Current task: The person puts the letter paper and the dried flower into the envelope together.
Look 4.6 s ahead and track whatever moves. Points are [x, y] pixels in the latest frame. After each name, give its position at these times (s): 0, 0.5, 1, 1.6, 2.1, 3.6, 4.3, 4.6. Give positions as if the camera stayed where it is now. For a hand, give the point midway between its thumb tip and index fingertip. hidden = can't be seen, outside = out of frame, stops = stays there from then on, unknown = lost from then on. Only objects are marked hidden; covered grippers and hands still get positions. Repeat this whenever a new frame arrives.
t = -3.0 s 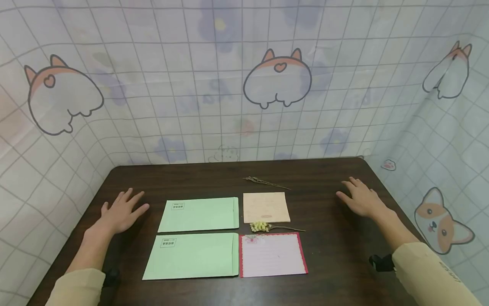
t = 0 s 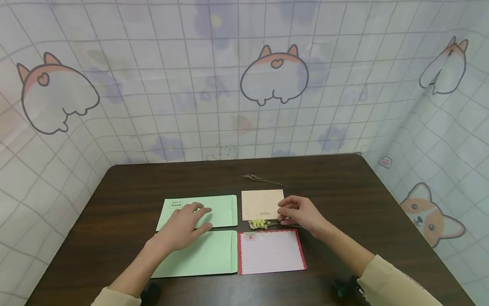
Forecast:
left hand: [212, 215] [216, 223] [222, 232] [225, 246] [225, 251] [218, 249] stops
right hand: [277, 207] [262, 219] [250, 227] [239, 236] [236, 239] [225, 243] [233, 241] [244, 239]

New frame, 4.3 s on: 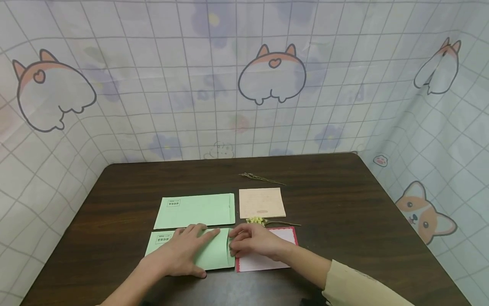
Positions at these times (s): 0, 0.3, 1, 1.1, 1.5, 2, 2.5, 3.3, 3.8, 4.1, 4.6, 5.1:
pink letter paper with red border: [268, 252] [268, 252] [268, 252] [268, 252] [268, 252] [268, 252] [268, 249] [267, 250] [268, 247] [268, 246] [265, 242] [259, 247]
right hand: [230, 239] [241, 237] [267, 229] [270, 229] [281, 227] [287, 227] [289, 231] [288, 230] [289, 225] [289, 223] [288, 221] [283, 225]

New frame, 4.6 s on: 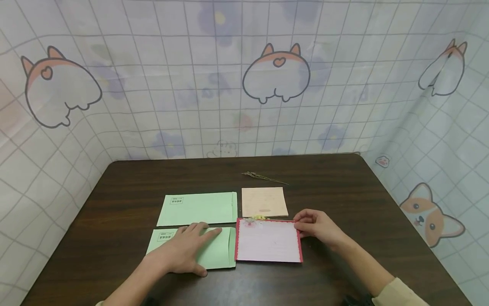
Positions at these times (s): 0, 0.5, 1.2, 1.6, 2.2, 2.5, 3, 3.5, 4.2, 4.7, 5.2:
pink letter paper with red border: [268, 241] [262, 245] [262, 247] [258, 246] [251, 246] [246, 247] [244, 247] [241, 247] [237, 246] [235, 246] [232, 248]
right hand: [291, 220] [286, 224] [283, 225] [281, 224] [275, 225] [271, 226] [265, 227] [254, 228] [245, 227] [241, 227] [236, 227]

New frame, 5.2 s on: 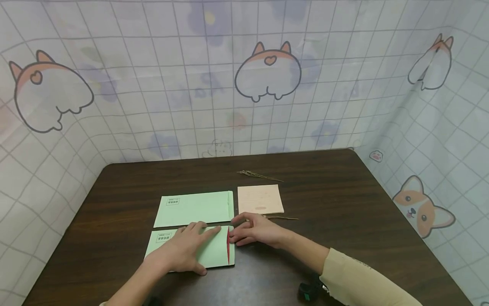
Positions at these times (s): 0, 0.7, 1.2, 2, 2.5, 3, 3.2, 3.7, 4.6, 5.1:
right hand: [233, 225] [261, 222] [285, 216] [294, 217] [294, 218] [294, 217] [294, 216] [294, 214] [287, 215] [288, 215]

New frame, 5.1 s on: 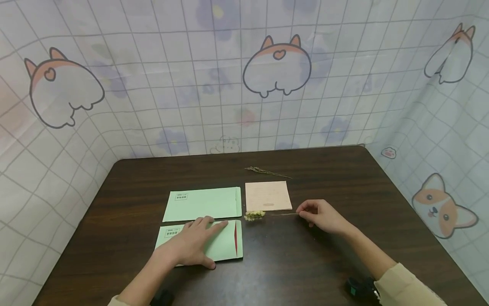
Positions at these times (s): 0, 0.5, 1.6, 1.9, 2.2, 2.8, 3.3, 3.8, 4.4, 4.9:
yellow dried flower: [265, 215] [259, 227] [251, 236] [251, 236] [251, 236] [251, 237] [248, 236] [244, 236] hidden hidden
right hand: [296, 212] [289, 219] [277, 224] [272, 226] [269, 229] [266, 231] [259, 231] [251, 232] [244, 236] [241, 235]

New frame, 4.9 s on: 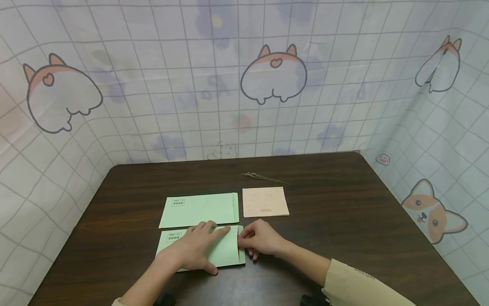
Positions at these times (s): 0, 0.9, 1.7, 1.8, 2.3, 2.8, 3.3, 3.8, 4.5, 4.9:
left hand: [225, 245] [228, 238] [221, 208] [220, 208] [219, 207] [219, 207] [220, 206] [221, 205] [218, 205] [215, 205]
right hand: [238, 241] [244, 228] [238, 204] [237, 203] [235, 199] [234, 198] stops

